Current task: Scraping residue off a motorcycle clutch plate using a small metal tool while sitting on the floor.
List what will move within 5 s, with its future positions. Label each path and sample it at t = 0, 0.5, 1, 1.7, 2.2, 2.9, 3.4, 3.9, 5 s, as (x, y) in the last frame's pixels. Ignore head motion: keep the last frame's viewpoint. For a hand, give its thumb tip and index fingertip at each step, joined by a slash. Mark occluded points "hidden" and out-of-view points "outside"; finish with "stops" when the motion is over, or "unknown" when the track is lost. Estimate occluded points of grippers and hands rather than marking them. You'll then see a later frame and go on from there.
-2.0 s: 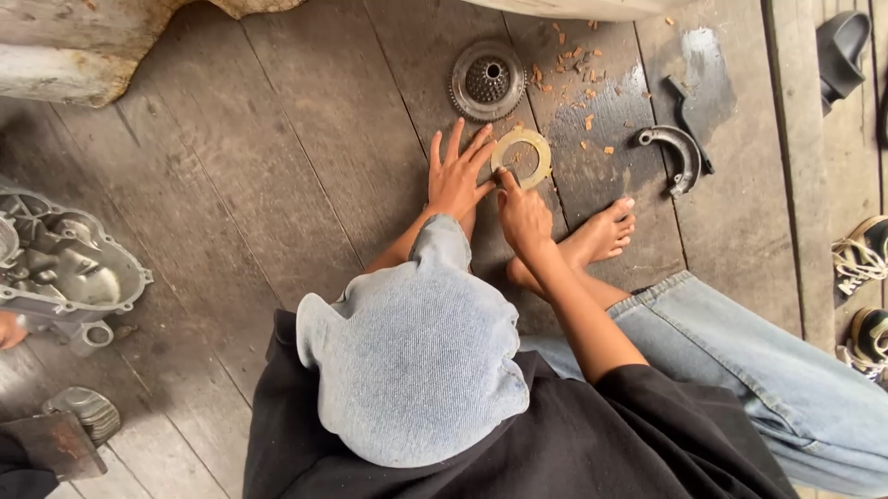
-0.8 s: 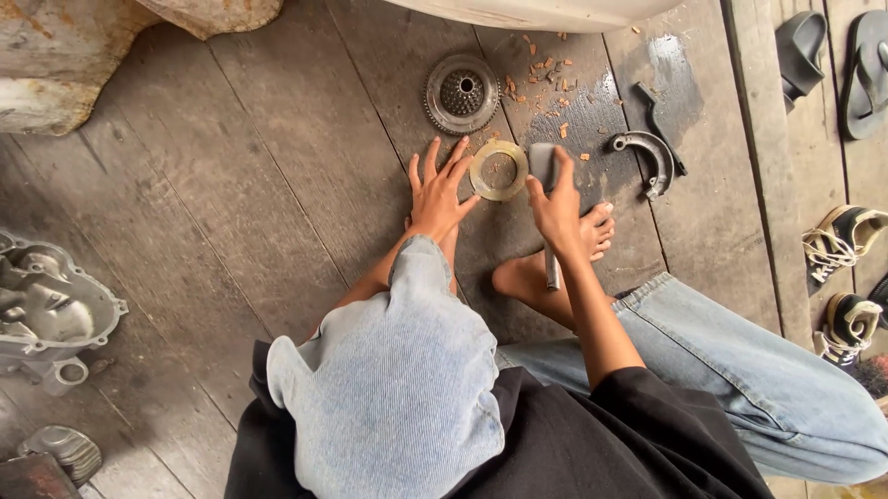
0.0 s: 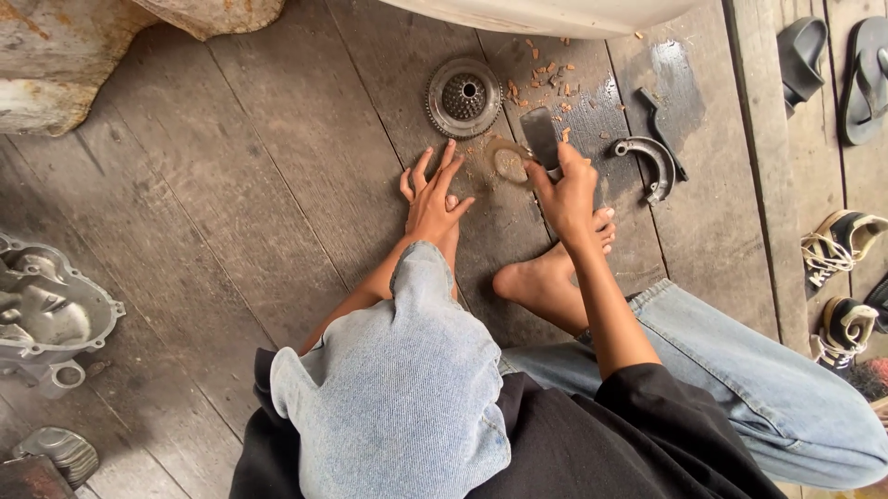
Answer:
flat metal scraper blade: (551, 164) (546, 164) (563, 168) (534, 205) (510, 200) (503, 191) (503, 197) stops
left hand: (472, 200)/(464, 163) (465, 198)/(452, 159) (452, 191)/(465, 184) (477, 205)/(487, 184) (470, 208)/(482, 186) (466, 211)/(480, 185) (463, 211)/(477, 185) (463, 212)/(477, 186) (468, 214)/(473, 195)
right hand: (518, 173)/(542, 164) (536, 167)/(555, 166) (535, 169)/(553, 169) (516, 208)/(515, 177) (497, 206)/(493, 184) (492, 201)/(487, 181) (493, 206)/(485, 186) (493, 210)/(485, 191) (485, 206)/(480, 186)

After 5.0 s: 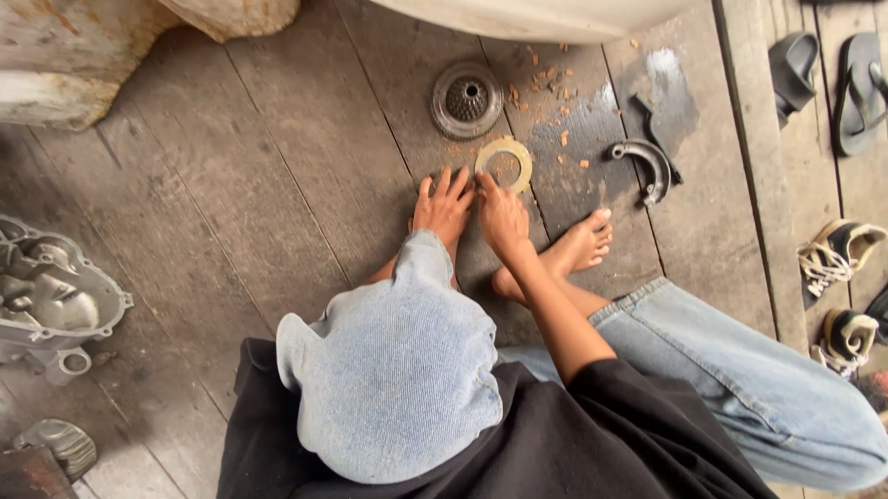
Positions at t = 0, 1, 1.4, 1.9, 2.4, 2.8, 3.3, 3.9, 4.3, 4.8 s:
yellowish ring-shaped clutch plate: (502, 166) (508, 178) (495, 185) (503, 185) (503, 185) (503, 185) (503, 185) (503, 185) (503, 185) (505, 174)
flat metal scraper blade: (495, 190) (522, 214) (503, 220) (510, 231) (511, 226) (521, 233) (508, 213) (510, 209) (505, 205) (504, 199)
left hand: (466, 208)/(471, 188) (487, 201)/(500, 152) (478, 201)/(479, 154) unknown
right hand: (483, 197)/(478, 178) (503, 209)/(504, 192) (490, 218)/(493, 199) (496, 230)/(499, 212) (497, 230)/(500, 211) (505, 235)/(507, 215) (493, 210)/(494, 192) (500, 208)/(498, 190) (496, 207)/(493, 190) (494, 202)/(488, 185)

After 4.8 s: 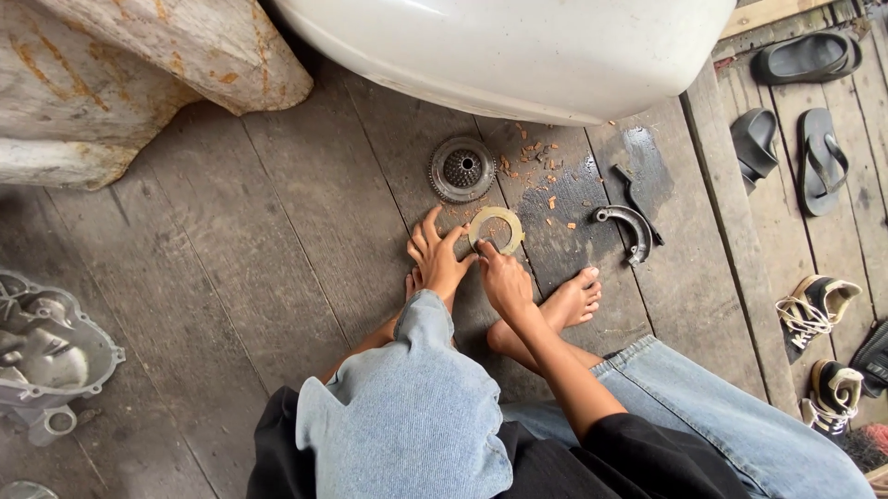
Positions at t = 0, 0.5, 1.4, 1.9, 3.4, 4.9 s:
right hand: (484, 260)/(478, 244) (481, 252)/(477, 238) (480, 261)/(477, 244) (486, 260)/(497, 238) (469, 256)/(503, 226) (480, 251)/(492, 234)

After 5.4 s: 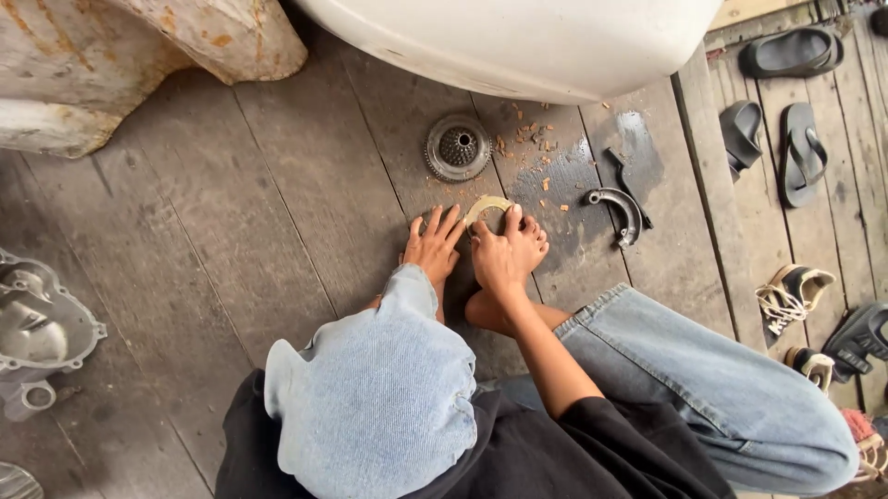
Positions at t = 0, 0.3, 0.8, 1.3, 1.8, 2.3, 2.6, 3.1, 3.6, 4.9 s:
right hand: (466, 236)/(495, 205) (467, 235)/(495, 205) (472, 232)/(478, 223) (476, 228)/(479, 217) (471, 228)/(479, 218) (466, 230)/(498, 199) (465, 227)/(494, 199) (472, 230)/(479, 215) (475, 237)/(480, 226) (484, 241)/(494, 217)

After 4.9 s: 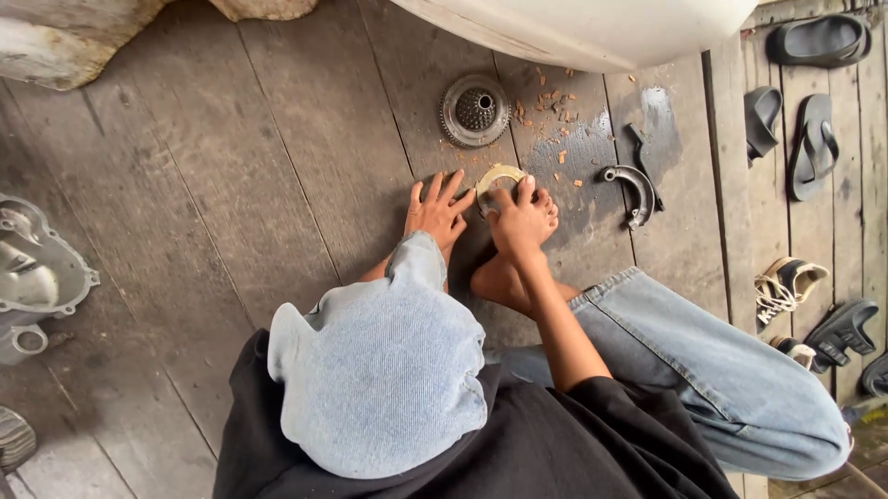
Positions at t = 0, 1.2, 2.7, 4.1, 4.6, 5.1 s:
left hand: (458, 213)/(472, 189) (459, 215)/(473, 191) (485, 223)/(477, 201) (470, 231)/(472, 218) stops
right hand: (490, 213)/(502, 189) (482, 218)/(498, 196) (481, 186)/(490, 180) (478, 192)/(507, 177) (485, 189)/(496, 186) (477, 192)/(500, 181)

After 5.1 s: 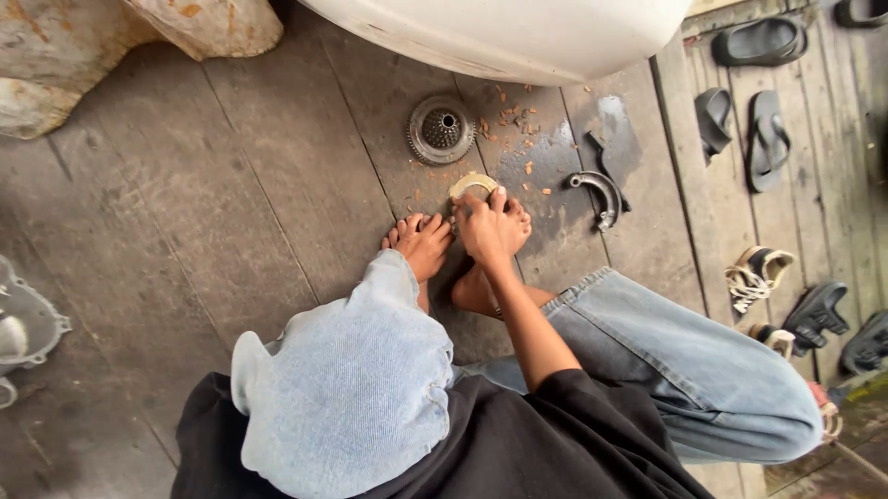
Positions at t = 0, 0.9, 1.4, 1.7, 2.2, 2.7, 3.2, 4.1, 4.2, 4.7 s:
right hand: (451, 209)/(473, 197) (458, 221)/(465, 214) (455, 213)/(465, 205) (456, 214)/(465, 208) (455, 207)/(469, 202) (455, 215)/(472, 208) (449, 210)/(484, 192) (455, 216)/(466, 208) (453, 220)/(461, 215) (458, 214)/(470, 209)

